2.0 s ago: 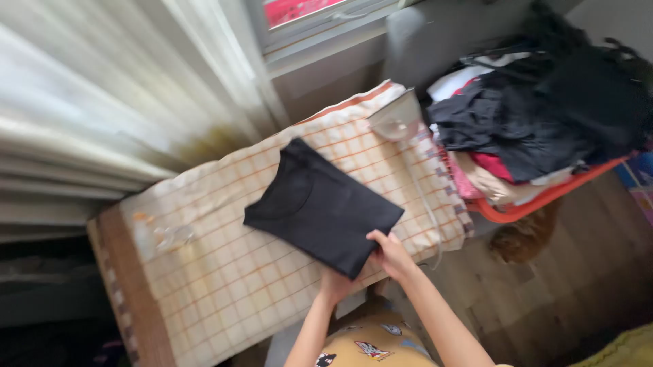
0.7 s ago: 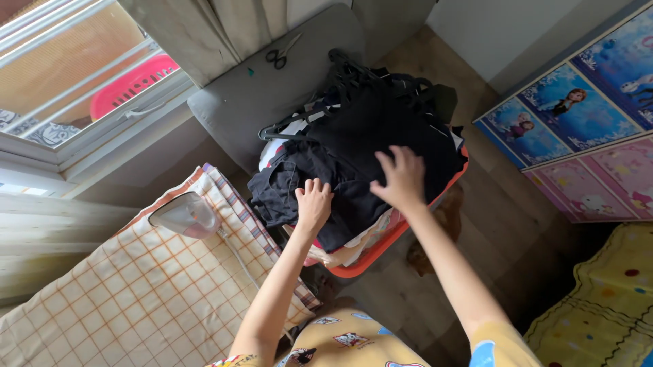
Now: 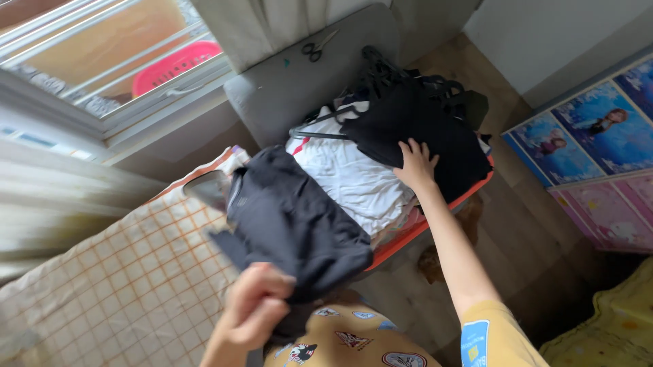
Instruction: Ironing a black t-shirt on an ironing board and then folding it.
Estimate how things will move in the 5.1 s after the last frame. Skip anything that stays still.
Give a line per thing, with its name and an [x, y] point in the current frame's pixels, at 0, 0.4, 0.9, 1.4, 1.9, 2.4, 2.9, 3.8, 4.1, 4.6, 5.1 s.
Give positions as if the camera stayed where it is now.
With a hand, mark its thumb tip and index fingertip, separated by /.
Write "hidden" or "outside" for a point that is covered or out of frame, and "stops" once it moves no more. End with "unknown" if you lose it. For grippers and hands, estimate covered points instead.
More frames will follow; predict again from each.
black t-shirt with small logo: [296, 229] [154, 339] [172, 315] [177, 316] [85, 361] [116, 363] outside outside outside outside outside
left hand: [281, 303]/[285, 288] outside outside [106, 320]/[114, 316] outside outside/[32, 362] outside outside outside outside outside
right hand: [395, 168]/[401, 143] [300, 221]/[301, 216] [243, 201]/[259, 185] [225, 261]/[237, 249] [203, 244]/[203, 228] [148, 298]/[145, 282] [36, 251]/[41, 242] unknown

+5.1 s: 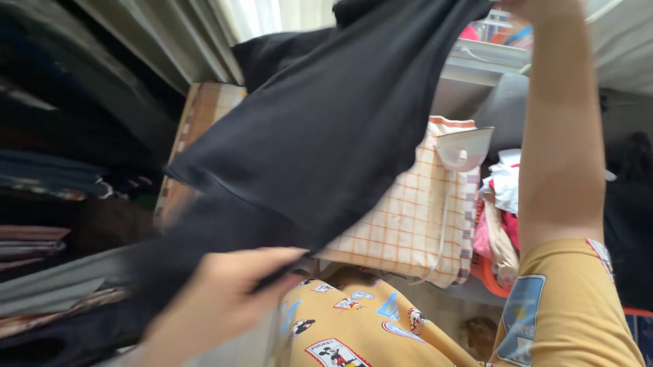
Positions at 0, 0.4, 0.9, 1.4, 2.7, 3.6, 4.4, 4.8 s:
black t-shirt with small logo: [311, 143] [340, 163] [338, 180] [332, 179] [329, 185] [320, 176] [323, 160] [319, 157]
white and pink iron: [462, 149] [462, 149] [462, 149] [462, 149] [461, 145] [470, 138] stops
clear spray bottle: [247, 127] [247, 127] [247, 127] [247, 127] [213, 103] [203, 94] stops
left hand: [291, 279]/[296, 250] [400, 268]/[392, 246] [257, 211]/[260, 212] [221, 205]/[215, 207] [227, 108]/[218, 105] [250, 105]/[248, 101] [277, 103]/[265, 77] [300, 103]/[300, 95]

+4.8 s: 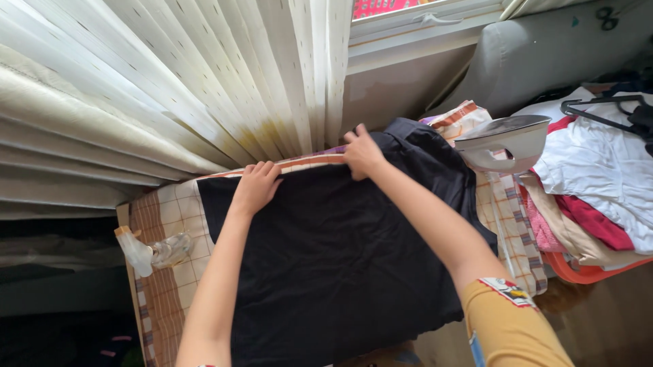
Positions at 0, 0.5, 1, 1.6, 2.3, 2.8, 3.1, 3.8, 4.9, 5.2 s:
black t-shirt with small logo: [342, 250] [351, 251] [345, 246] [355, 244] [359, 240] [358, 241] [357, 242] [349, 237] [350, 241] [340, 244]
left hand: [281, 184]/[277, 175] [226, 226]/[227, 217] [279, 200]/[275, 183] [331, 171]/[333, 157] [367, 152]/[355, 153] [361, 135]/[351, 140] [360, 157]/[347, 150] [309, 184]/[293, 170] [235, 336]/[227, 338] [242, 354]/[227, 357]
right hand: [356, 165]/[351, 158] [441, 129]/[447, 122] [349, 172]/[345, 151] [407, 174]/[402, 174] [488, 186]/[487, 193] [486, 254]/[489, 261] [496, 259]/[497, 269] [493, 298]/[494, 304] [279, 165]/[284, 162] [219, 197]/[220, 182]

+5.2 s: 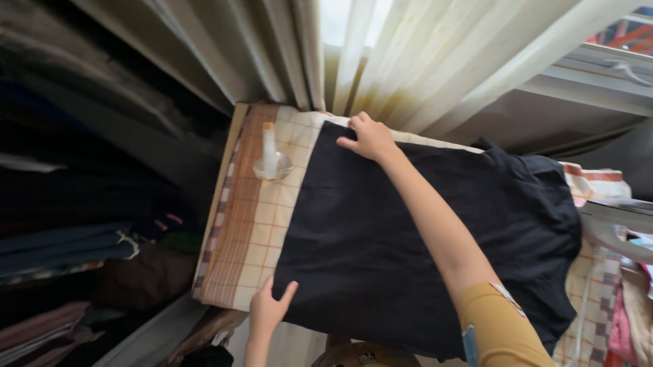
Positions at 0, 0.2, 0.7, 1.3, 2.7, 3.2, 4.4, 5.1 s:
black t-shirt with small logo: [408, 240] [423, 236] [427, 238] [421, 244] [421, 244] [421, 244] [425, 241] [435, 245]
white and pink iron: [619, 228] [619, 228] [619, 228] [619, 228] [647, 242] [606, 262] [472, 325] [546, 364]
clear spray bottle: [270, 158] [270, 158] [270, 158] [342, 227] [244, 211] [288, 160] [283, 169] [283, 169]
left hand: [292, 281]/[275, 276] [292, 297]/[279, 285] [289, 272]/[265, 264] [372, 239]/[365, 205] [240, 191]/[233, 186] [309, 175]/[272, 165] [300, 237]/[291, 234] [301, 231]/[294, 232]
right hand: [346, 136]/[352, 124] [329, 128]/[333, 122] [386, 257]/[391, 234] [561, 338]/[585, 334] [631, 263]/outside [585, 275]/[609, 263] [458, 350]/[473, 328] [548, 364]/outside

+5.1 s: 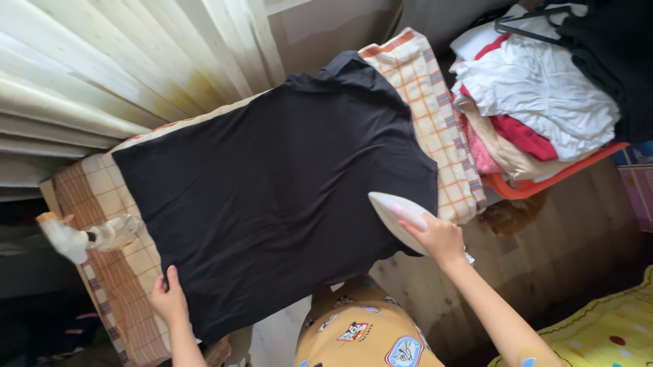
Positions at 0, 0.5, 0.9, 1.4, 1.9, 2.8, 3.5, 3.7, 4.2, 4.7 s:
black t-shirt with small logo: [286, 194] [279, 190] [287, 198] [280, 189] [273, 182] [268, 194] stops
white and pink iron: [405, 221] [426, 114] [338, 101] [328, 182] [305, 230] [221, 255] [204, 300] [164, 216] [150, 149] [227, 136]
clear spray bottle: [92, 236] [92, 236] [92, 236] [92, 236] [92, 236] [92, 236] [93, 238] [85, 259] [140, 311] outside
left hand: [171, 266]/[172, 270] [185, 300]/[188, 309] [182, 306]/[181, 314] [182, 307]/[182, 312] [186, 308]/[186, 315] [186, 309]/[178, 309] [98, 242]/[43, 235] [84, 249]/[60, 240] [142, 306]/[148, 292] [170, 359]/[169, 356]
right hand: [403, 221]/[423, 219] [414, 140]/[423, 124] [325, 105]/[346, 93] [331, 205]/[342, 183] [314, 255]/[323, 228] [247, 276]/[244, 255] [230, 321]/[239, 293] [185, 223]/[199, 205] [137, 136]/[173, 126] [220, 122]/[253, 109]

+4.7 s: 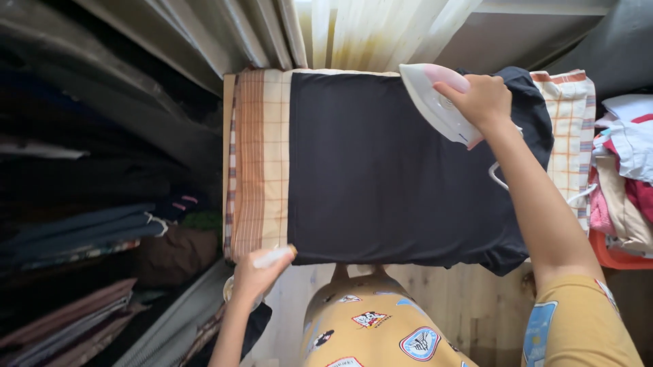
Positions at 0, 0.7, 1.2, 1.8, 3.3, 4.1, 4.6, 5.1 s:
black t-shirt with small logo: [413, 173] [413, 173] [413, 173] [413, 173] [383, 149] [385, 164] [408, 160] [408, 160]
white and pink iron: [441, 102] [364, 196] [333, 93] [361, 109] [313, 199] [314, 140] [328, 161] [360, 140]
clear spray bottle: [257, 270] [244, 146] [253, 123] [248, 120] stops
left hand: [290, 257]/[284, 254] [244, 122]/[238, 120] [269, 116]/[243, 106] [301, 229]/[291, 227] [290, 268]/[288, 269] [288, 274]/[280, 280] [269, 234]/[268, 229] [299, 150]/[302, 137]
right hand: [433, 89]/[456, 92] [358, 218]/[354, 205] [319, 92]/[343, 86] [351, 112]/[375, 107] [301, 208]/[323, 191] [306, 146]/[326, 124] [318, 163]/[343, 153] [350, 139]/[374, 138]

